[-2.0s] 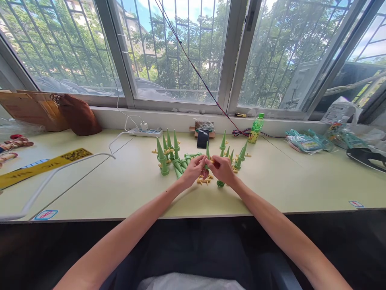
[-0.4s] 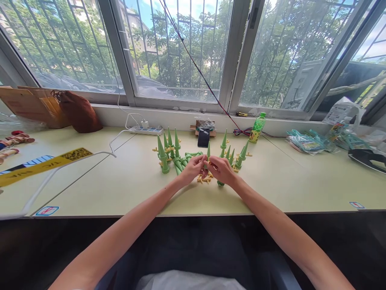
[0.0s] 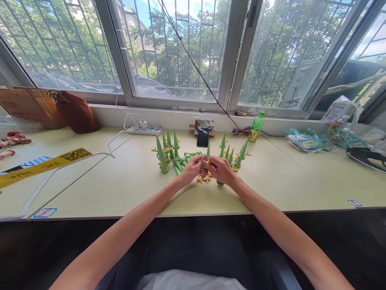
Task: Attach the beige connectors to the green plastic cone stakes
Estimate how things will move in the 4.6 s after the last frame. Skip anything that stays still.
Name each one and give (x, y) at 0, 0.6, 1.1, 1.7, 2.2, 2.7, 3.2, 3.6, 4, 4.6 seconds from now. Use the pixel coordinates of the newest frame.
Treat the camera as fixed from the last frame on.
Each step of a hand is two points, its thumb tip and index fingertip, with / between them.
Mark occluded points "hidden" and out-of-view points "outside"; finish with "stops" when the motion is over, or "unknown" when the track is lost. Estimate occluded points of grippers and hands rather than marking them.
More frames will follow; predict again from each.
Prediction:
green plastic cone stake: (208, 155) (206, 151) (200, 151) (205, 146) (207, 158) hidden hidden hidden hidden hidden
beige connector: (207, 163) (206, 161) (206, 154) (211, 150) (214, 159) (217, 164) (215, 159) (214, 156) (212, 150) (212, 151)
left hand: (209, 157)/(207, 165) (208, 155)/(205, 163) (203, 156)/(201, 159) (208, 150)/(206, 151) (211, 158)/(214, 151) (213, 164)/(218, 161) (215, 165)/(217, 165) (216, 164)/(218, 158) (210, 156)/(209, 156) (214, 158)/(212, 162)
right hand: (205, 163)/(212, 169) (205, 161)/(217, 167) (210, 153)/(216, 161) (216, 153)/(214, 155) (216, 163)/(214, 164) (216, 166)/(211, 165) (216, 164)/(216, 167) (216, 154)/(214, 156) stops

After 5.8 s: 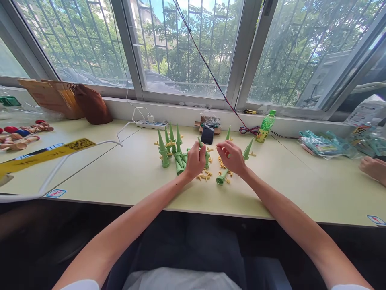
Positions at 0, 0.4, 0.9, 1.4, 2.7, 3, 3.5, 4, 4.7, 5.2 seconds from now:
right hand: (219, 148)/(216, 150) (216, 151)/(213, 151) (214, 153)/(212, 153) (213, 153)/(214, 155) (213, 152)/(222, 160) (213, 152)/(217, 159) (213, 153)/(210, 154) (213, 153)/(218, 160) (212, 154)/(215, 160) (212, 154)/(213, 159)

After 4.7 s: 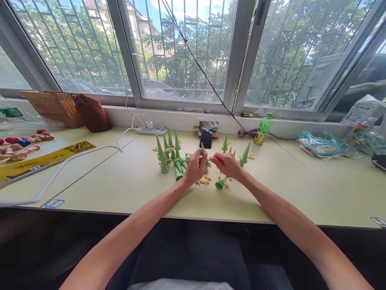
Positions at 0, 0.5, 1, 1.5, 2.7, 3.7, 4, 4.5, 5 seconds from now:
right hand: (211, 158)/(214, 164) (210, 159)/(212, 163) (211, 157)/(218, 166) (211, 159)/(213, 162) (210, 160)/(214, 165) (205, 167)/(218, 170) (207, 167)/(219, 170) (210, 161)/(219, 167) (212, 160)/(219, 169)

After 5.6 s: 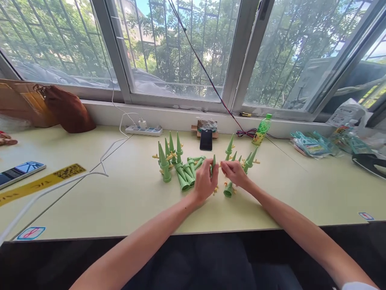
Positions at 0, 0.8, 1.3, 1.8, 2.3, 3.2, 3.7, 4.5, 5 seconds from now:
green plastic cone stake: (213, 166) (219, 170) (223, 169) (221, 170) (228, 163) (221, 159) stops
left hand: (218, 167)/(217, 167) (223, 178)/(227, 175) (222, 177)/(227, 173) (220, 175)/(224, 171) (225, 182)/(228, 176) (233, 198)/(228, 203) stops
right hand: (221, 163)/(227, 174) (220, 164)/(226, 174) (223, 168)/(219, 170) (219, 175)/(215, 170) (225, 165)/(224, 164) (224, 158)/(221, 158) (223, 158)/(222, 161) (224, 157)/(224, 162) (226, 157)/(224, 157)

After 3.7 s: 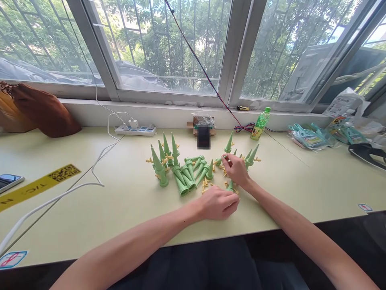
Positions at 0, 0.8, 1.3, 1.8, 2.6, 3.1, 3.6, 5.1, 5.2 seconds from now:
left hand: (236, 201)/(229, 207) (236, 201)/(229, 207) (236, 202)/(229, 208) (236, 202)/(229, 208) (235, 202)/(229, 208) (222, 177)/(220, 169) (214, 171)/(215, 164) (210, 165)/(211, 169) (210, 165)/(211, 169)
right hand: (223, 158)/(221, 160) (223, 156)/(223, 162) (225, 156)/(223, 156) (224, 157)/(223, 153) (223, 163)/(226, 167) (220, 164)/(221, 169) (217, 169)/(214, 167) (216, 171)/(215, 172) (217, 172)/(216, 170)

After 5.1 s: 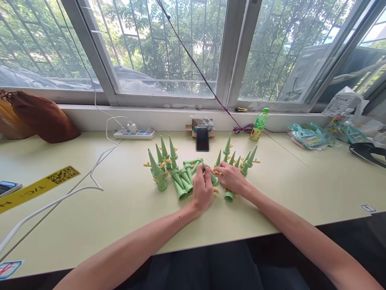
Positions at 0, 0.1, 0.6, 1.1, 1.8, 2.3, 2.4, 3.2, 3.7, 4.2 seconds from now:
green plastic cone stake: (210, 175) (211, 175) (210, 175) (205, 167) (203, 168) (206, 167) stops
left hand: (209, 169)/(210, 173) (208, 168)/(210, 172) (207, 168)/(209, 171) (203, 163)/(205, 165) (200, 161)/(203, 164) (207, 157)/(207, 162) (209, 157)/(207, 162) (207, 157)/(208, 158) (208, 158)/(209, 160) (212, 164)/(213, 158)
right hand: (215, 174)/(215, 175) (216, 175)/(215, 173) (217, 172)/(218, 177) (220, 165)/(218, 165) (216, 172)/(211, 171) (217, 171)/(211, 171) (216, 171)/(211, 170) (215, 171)/(211, 171) (215, 170)/(213, 171) (216, 168)/(214, 170)

